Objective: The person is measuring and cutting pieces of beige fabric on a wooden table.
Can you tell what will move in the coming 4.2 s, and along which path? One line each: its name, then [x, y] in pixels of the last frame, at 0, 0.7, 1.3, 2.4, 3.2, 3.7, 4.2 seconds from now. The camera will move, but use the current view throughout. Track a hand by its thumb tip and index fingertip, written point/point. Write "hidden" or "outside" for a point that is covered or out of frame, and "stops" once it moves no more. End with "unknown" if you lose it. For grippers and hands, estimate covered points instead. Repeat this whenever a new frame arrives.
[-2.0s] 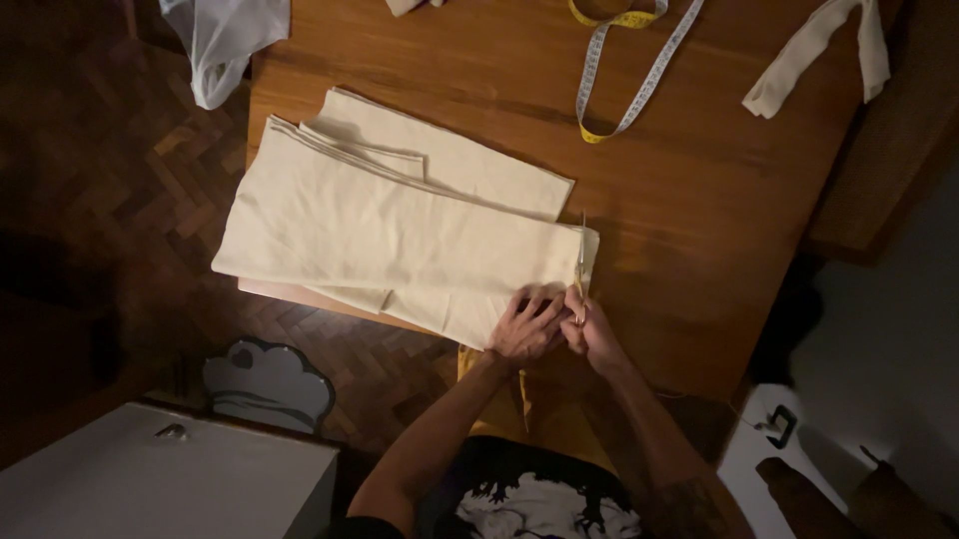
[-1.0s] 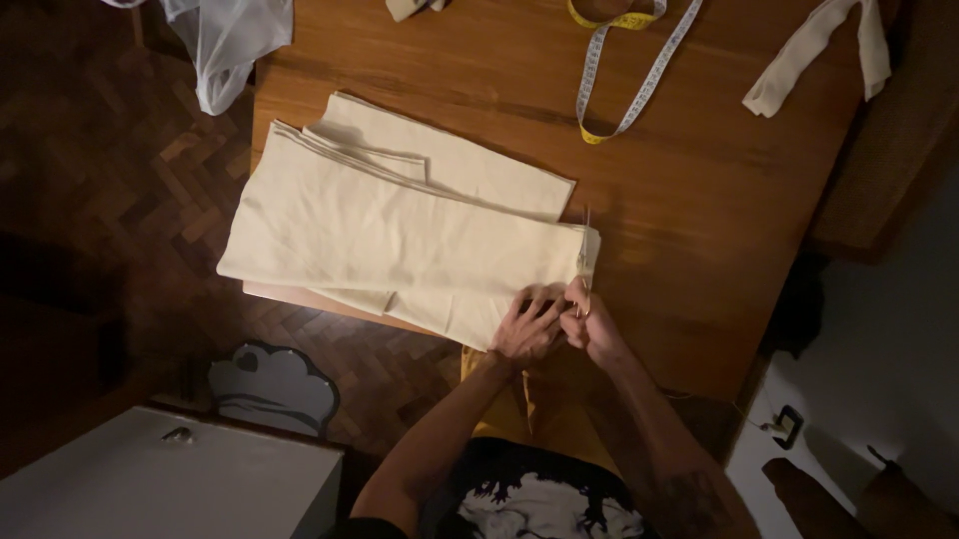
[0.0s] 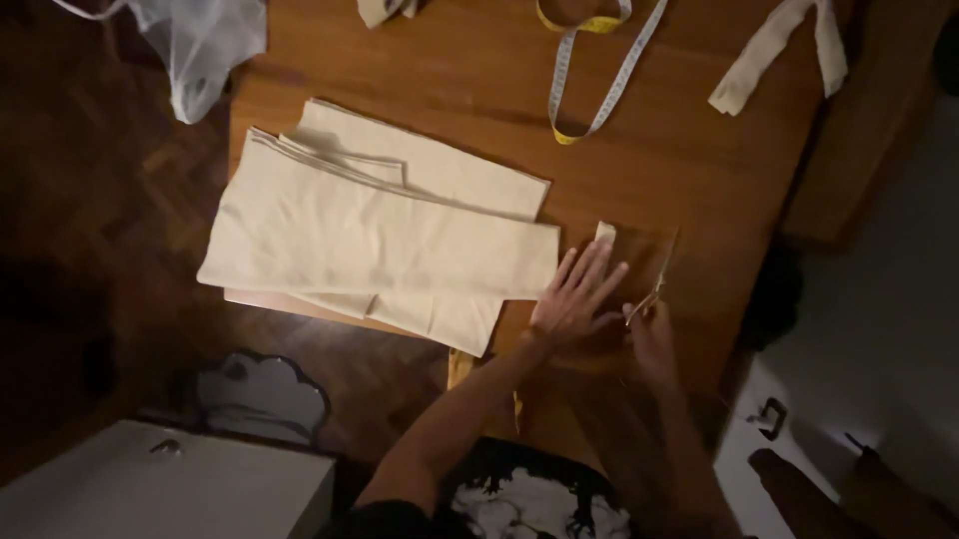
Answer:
gold-handled scissors: [659, 284] [671, 268] [687, 282] stops
short cream fabric strip: [601, 250] [603, 258] [699, 148] hidden outside stops
long cream fabric scrap: [779, 30] [779, 30] [779, 30] outside outside stops
left hand: [622, 313]/[622, 260] [589, 391]/[604, 363] [561, 425]/[563, 396] [495, 359]/[494, 340] [455, 275]/[448, 239] [489, 270]/[484, 232] [498, 236]/[488, 199]
right hand: [631, 306]/[637, 303] [659, 305]/[681, 284] [690, 155]/[694, 156] [786, 31]/outside [580, 272]/[600, 249] [583, 268]/[607, 244] [592, 131]/[602, 71]

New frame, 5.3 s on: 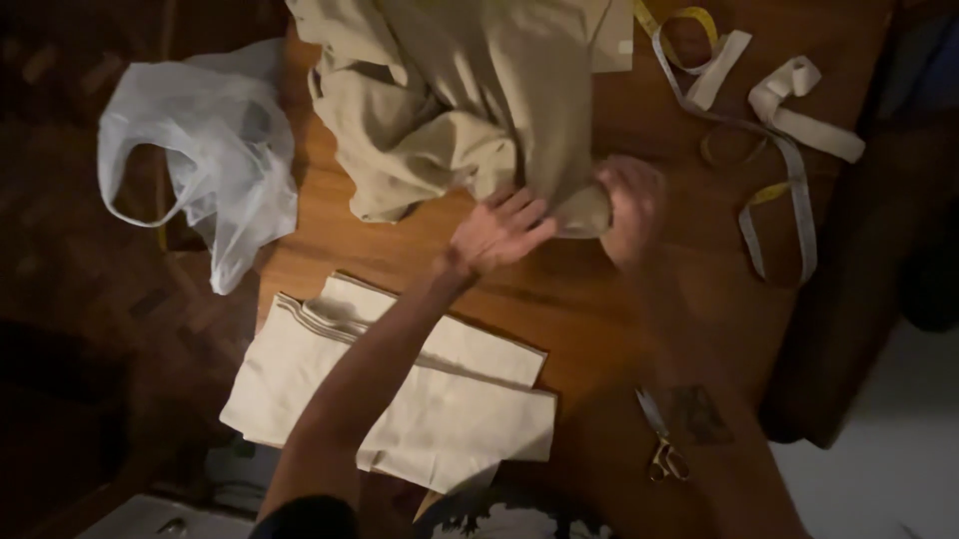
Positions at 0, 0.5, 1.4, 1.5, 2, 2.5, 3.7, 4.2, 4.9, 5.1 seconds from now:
large beige fabric: [472, 105] [530, 165] [460, 336] [451, 328] [476, 438] outside [507, 243] [517, 185] [513, 162] [510, 160]
left hand: [530, 241]/[545, 213] [264, 75]/[282, 68] [248, 304]/[262, 291] [232, 230]/[241, 204] unknown
right hand: [598, 187]/[602, 173] [909, 73]/[908, 78] [719, 358]/[715, 337] [716, 331]/[714, 300] unknown

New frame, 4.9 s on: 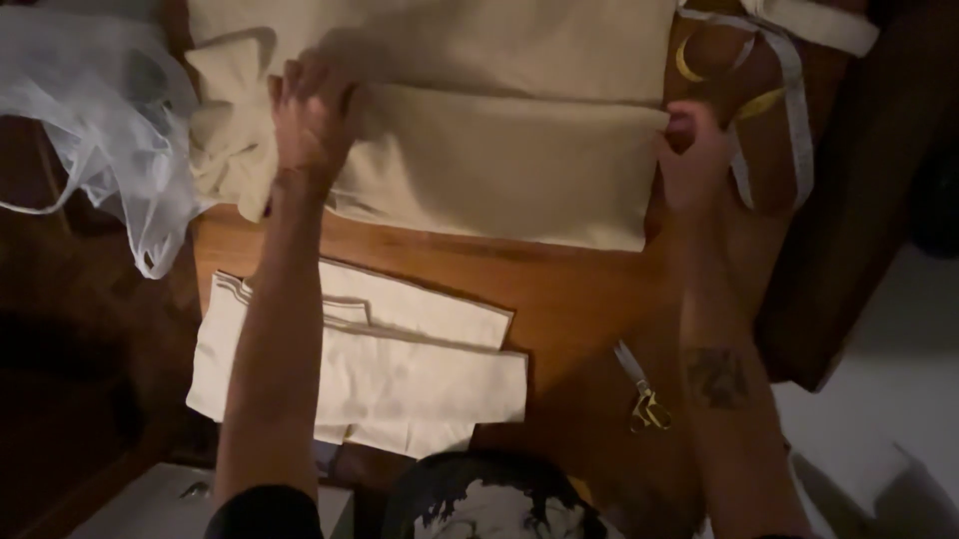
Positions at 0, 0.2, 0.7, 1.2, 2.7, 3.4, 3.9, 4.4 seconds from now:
large beige fabric: [442, 105] [438, 101] [438, 101] [426, 127] [438, 127] [448, 115] stops
left hand: [358, 84]/[349, 75] [411, 107]/[407, 78] [589, 221]/[588, 142] [518, 121]/[503, 101] [584, 280]/[578, 228] [484, 118]/[474, 105] [460, 98]/[446, 81] [462, 131]/[459, 99]
right hand: [653, 132]/[675, 106] [650, 137]/[681, 106] [619, 191]/[653, 143] [646, 141]/[666, 138] [639, 170]/[656, 128] [632, 190]/[648, 191] [634, 186]/[668, 173] [649, 155]/[667, 113]

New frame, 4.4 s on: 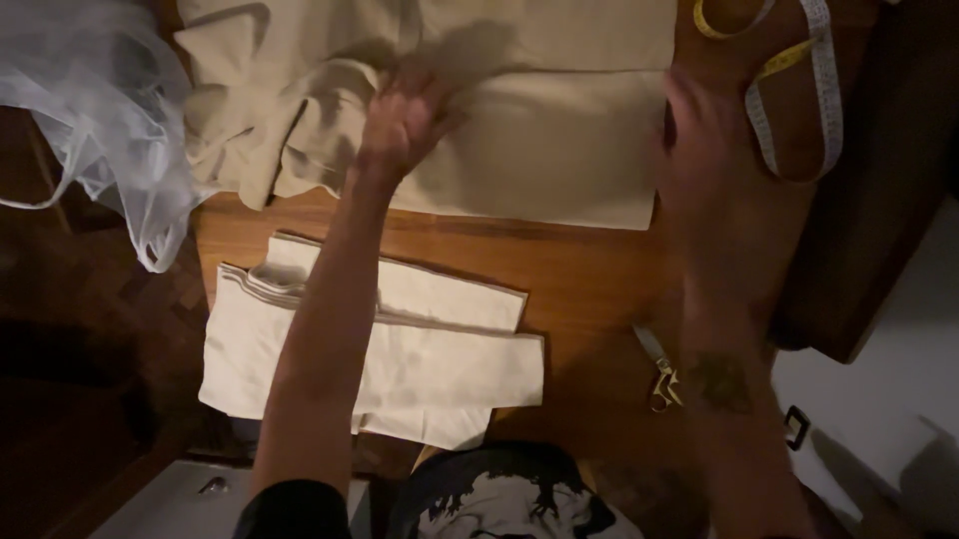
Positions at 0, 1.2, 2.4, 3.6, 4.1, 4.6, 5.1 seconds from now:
yellow and white measuring tape: [788, 64] [788, 64] [788, 64] [792, 82] [761, 168] [718, 244] [721, 248]
large beige fabric: [442, 90] [456, 194] [451, 112] [426, 121] stops
left hand: [455, 109]/[450, 74] [341, 365]/[339, 345] [381, 74]/[367, 28] [617, 226]/[653, 115] [585, 250]/[576, 173] [575, 235]/[585, 201] [587, 304]/[600, 280]
right hand: [654, 127]/[673, 80] [600, 394]/[597, 385] [639, 141]/[668, 98] [803, 151]/[810, 127] [685, 219]/[692, 203] [596, 283]/[609, 275] [674, 216]/[665, 204]

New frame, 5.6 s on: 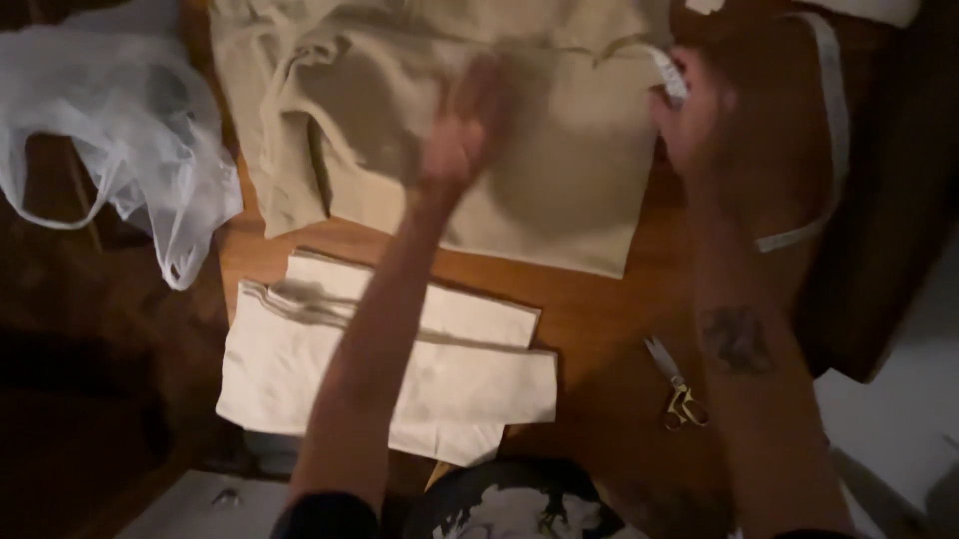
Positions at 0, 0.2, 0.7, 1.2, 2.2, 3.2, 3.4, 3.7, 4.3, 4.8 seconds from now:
yellow and white measuring tape: [772, 240] [729, 244] [729, 244] [729, 244] [729, 244] [759, 231] [657, 263] [616, 289] [616, 305] [606, 314]
large beige fabric: [450, 117] [450, 117] [446, 124] [440, 130] [440, 145] [441, 124] stops
left hand: [499, 125]/[504, 94] [458, 137]/[458, 115] [426, 207]/[403, 207] [402, 236]/[390, 244] [395, 258]/[382, 265] [602, 251]/[606, 226] [595, 168]/[601, 174] [568, 139]/[580, 133] [606, 155]/[615, 110] [600, 156]/[606, 132]
right hand: [651, 90]/[680, 47] [656, 121]/[700, 72] [605, 255]/[624, 259] [609, 266]/[626, 263] [590, 313]/[606, 291] [683, 187]/[699, 186] [610, 250]/[622, 247] [568, 307]/[577, 285] [561, 304]/[577, 289] [548, 321]/[563, 300]

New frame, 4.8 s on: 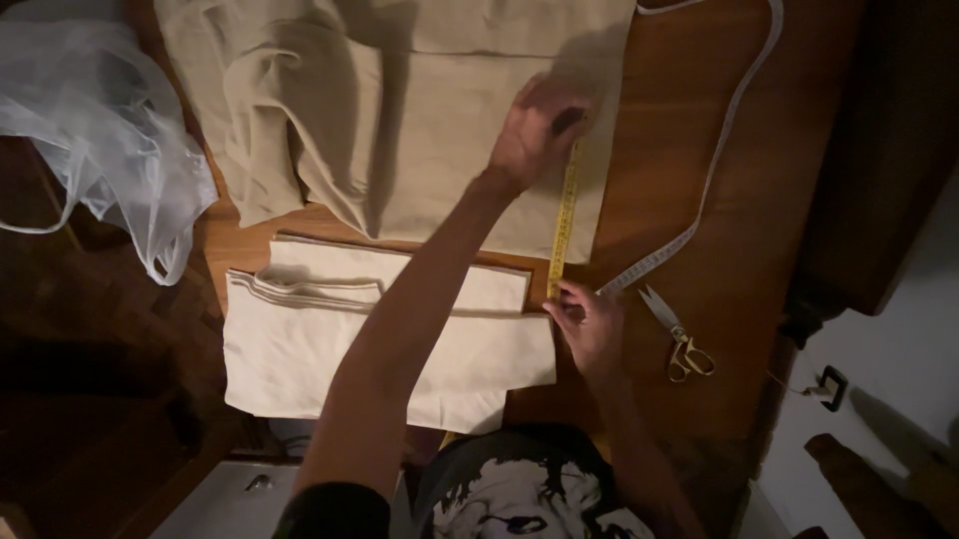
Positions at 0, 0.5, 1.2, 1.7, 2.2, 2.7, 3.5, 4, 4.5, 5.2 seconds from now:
yellow and white measuring tape: [604, 290] [595, 294] [696, 237] [740, 312] stops
large beige fabric: [405, 108] [405, 108] [405, 108] [413, 120] [414, 125] [416, 126] [409, 157] [415, 164] [419, 168] [407, 167]
left hand: [580, 127]/[584, 100] [573, 141]/[575, 106] [466, 183]/[460, 167] [340, 191]/[328, 186] [328, 195]/[331, 195] [340, 204]/[328, 202] [334, 264]/[315, 262] [331, 266]/[315, 260] [380, 239]/[361, 235] [381, 157]/[366, 128]
right hand: [545, 303]/[559, 281] [546, 315]/[557, 292] [700, 265]/[717, 261] [611, 252]/[631, 247] [589, 236]/[601, 239] [581, 233]/[598, 233] [602, 253]/[615, 254] [594, 282]/[612, 280] [595, 268]/[625, 250] [625, 153]/[642, 126]

